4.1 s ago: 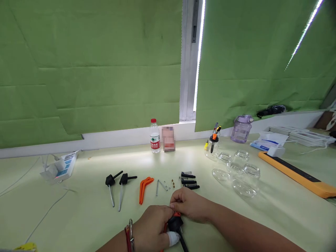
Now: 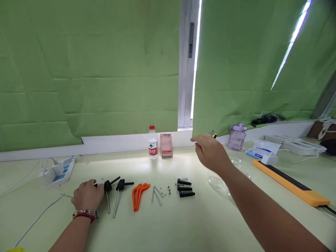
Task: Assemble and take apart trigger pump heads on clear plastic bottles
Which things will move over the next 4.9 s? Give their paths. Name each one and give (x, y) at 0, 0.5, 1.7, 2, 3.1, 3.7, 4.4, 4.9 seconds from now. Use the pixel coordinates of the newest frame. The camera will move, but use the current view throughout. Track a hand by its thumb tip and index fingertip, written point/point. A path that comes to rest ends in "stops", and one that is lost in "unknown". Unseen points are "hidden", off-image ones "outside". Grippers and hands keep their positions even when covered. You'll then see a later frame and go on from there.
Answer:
clear plastic bottle: (209, 159) (210, 160) (166, 248) (162, 244) (150, 243) (150, 242) (147, 244) (146, 243)
black pump head with metal spout: hidden hidden (167, 229) (159, 218) (153, 214) (152, 213) (151, 211) (147, 207)
orange trigger lever: hidden hidden (168, 216) (169, 212) (165, 216) (164, 215) (163, 212) (160, 206)
black plastic pump cylinder: (209, 157) (210, 158) hidden hidden (148, 247) (148, 246) (145, 249) (145, 247)
small brass nozzle tip: hidden hidden (184, 191) (187, 200) (183, 206) (181, 204) (180, 201) (180, 201)
left hand: (102, 183)/(96, 181) (114, 177)/(110, 174) outside/(180, 202) (159, 244)/(173, 205) (159, 208)/(159, 212) (157, 206)/(157, 210) (155, 203)/(158, 211) unknown

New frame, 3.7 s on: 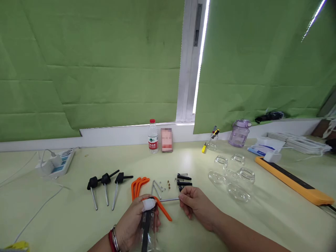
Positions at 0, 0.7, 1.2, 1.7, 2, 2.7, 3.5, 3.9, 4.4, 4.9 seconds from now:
clear plastic bottle: (148, 235) (145, 237) (143, 237) (140, 236) (137, 228) (137, 230) (148, 217) (167, 226) (169, 219) (168, 218)
black pump head with metal spout: (151, 206) (149, 204) (145, 201) (141, 197) (135, 191) (135, 192) (135, 189) (143, 197) (144, 209) (144, 208)
orange trigger lever: (162, 208) (162, 206) (157, 200) (153, 194) (145, 186) (146, 186) (146, 180) (155, 184) stops
black plastic pump cylinder: (145, 239) (143, 241) (142, 240) (141, 238) (138, 225) (138, 225) (146, 213) (163, 217) (168, 216) (166, 216)
small brass nozzle tip: (180, 199) (180, 195) (179, 196) hidden hidden hidden hidden (170, 190) stops
right hand: (179, 193)/(183, 200) (180, 198)/(180, 197) (179, 191)/(180, 199) (178, 194)/(176, 199) (174, 193)/(172, 197) (169, 198)/(165, 198) (162, 197)/(158, 206) (177, 213)/(169, 213) (176, 242)/(177, 196) (179, 235)/(174, 196)

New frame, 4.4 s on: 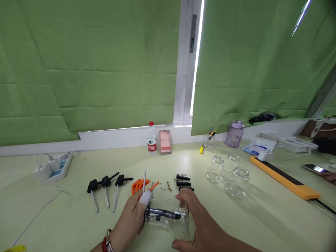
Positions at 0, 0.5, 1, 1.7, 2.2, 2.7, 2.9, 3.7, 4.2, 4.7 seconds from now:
clear plastic bottle: (171, 217) (169, 216) (172, 216) (214, 198) (225, 193) (227, 184) stops
black pump head with metal spout: (145, 209) (145, 208) (146, 208) (140, 199) (141, 200) (142, 201) (146, 205) (151, 201) (155, 201) (155, 200)
orange trigger lever: (154, 186) (153, 185) (155, 186) (144, 177) (145, 178) (146, 179) (151, 182) (159, 227) (162, 224) (162, 223)
black plastic pump cylinder: (169, 215) (167, 215) (168, 214) (160, 194) (161, 196) (162, 196) (168, 200) (170, 198) (172, 200) (169, 198)
left hand: (152, 188)/(153, 203) (150, 189)/(150, 204) (152, 191)/(153, 201) (140, 183)/(143, 198) (143, 184)/(144, 198) (145, 184)/(149, 194) (149, 188)/(152, 198) (163, 204)/(160, 206) (162, 203)/(158, 210) unknown
right hand: (177, 239)/(177, 195) (180, 232)/(174, 195) (178, 241)/(174, 197) (215, 211)/(219, 191) (222, 202)/(228, 186) (225, 194)/(240, 175) (215, 209)/(212, 192) (172, 199)/(169, 202) (174, 202)/(168, 196) (172, 201)/(167, 196)

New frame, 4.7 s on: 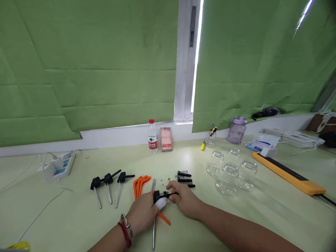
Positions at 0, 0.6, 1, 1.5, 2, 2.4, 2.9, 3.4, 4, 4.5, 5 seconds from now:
black pump head with metal spout: (156, 197) (156, 196) (155, 196) (155, 195) (155, 195) (155, 195) (155, 195) (155, 195) (155, 195) (150, 192) (144, 185)
orange trigger lever: (164, 219) (164, 218) (163, 218) (163, 217) (162, 217) (162, 217) (163, 217) (163, 216) (162, 217) (157, 214) (152, 203)
black plastic pump cylinder: (171, 195) (170, 194) (170, 194) (170, 194) (170, 193) (170, 193) (170, 193) (169, 193) (171, 193) (172, 191) (171, 226)
right hand: (173, 198)/(168, 192) (172, 198)/(168, 194) (172, 198)/(168, 194) (171, 197)/(167, 192) (171, 197)/(167, 191) (172, 197)/(167, 192) (172, 197)/(168, 192) (171, 197)/(167, 193) (172, 197)/(168, 190) (174, 194)/(172, 196) (175, 234)/(168, 231)

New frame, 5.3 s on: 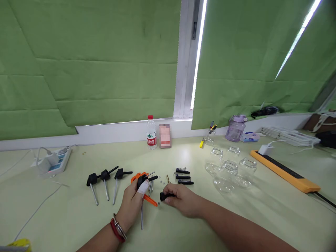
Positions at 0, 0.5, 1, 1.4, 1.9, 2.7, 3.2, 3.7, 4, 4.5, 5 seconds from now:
black plastic pump cylinder: (166, 196) (164, 213) (164, 212) (165, 195) (188, 183) (190, 181) (192, 179) (194, 179) (194, 178) (193, 193) (191, 212)
small metal spring: hidden hidden hidden hidden hidden (186, 186) (186, 186) (186, 186) (186, 186) (186, 186) (187, 205)
small silver nut: (159, 204) (158, 204) (160, 193) hidden hidden hidden hidden hidden hidden hidden hidden
right hand: (167, 201)/(164, 200) (167, 218)/(160, 215) (167, 217)/(161, 215) (166, 200)/(162, 197) (188, 187)/(189, 188) (189, 183)/(191, 186) (191, 182)/(193, 185) (196, 184)/(194, 184) (196, 183)/(193, 183) (195, 180)/(192, 182) (195, 220)/(194, 210)

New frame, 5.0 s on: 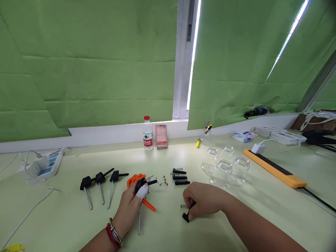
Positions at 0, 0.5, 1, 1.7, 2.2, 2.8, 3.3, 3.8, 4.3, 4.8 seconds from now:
black plastic pump cylinder: (188, 213) (180, 201) (182, 190) stops
small metal spring: (185, 206) (181, 198) (180, 186) hidden hidden hidden hidden hidden hidden hidden
right hand: (193, 220)/(191, 211) (185, 204)/(190, 199) (186, 193)/(188, 189) (178, 186)/(177, 178) (178, 181)/(177, 176) (173, 184)/(175, 168) (168, 188)/(168, 172) (175, 181)/(174, 168) (169, 189)/(169, 169) (159, 203)/(158, 181)

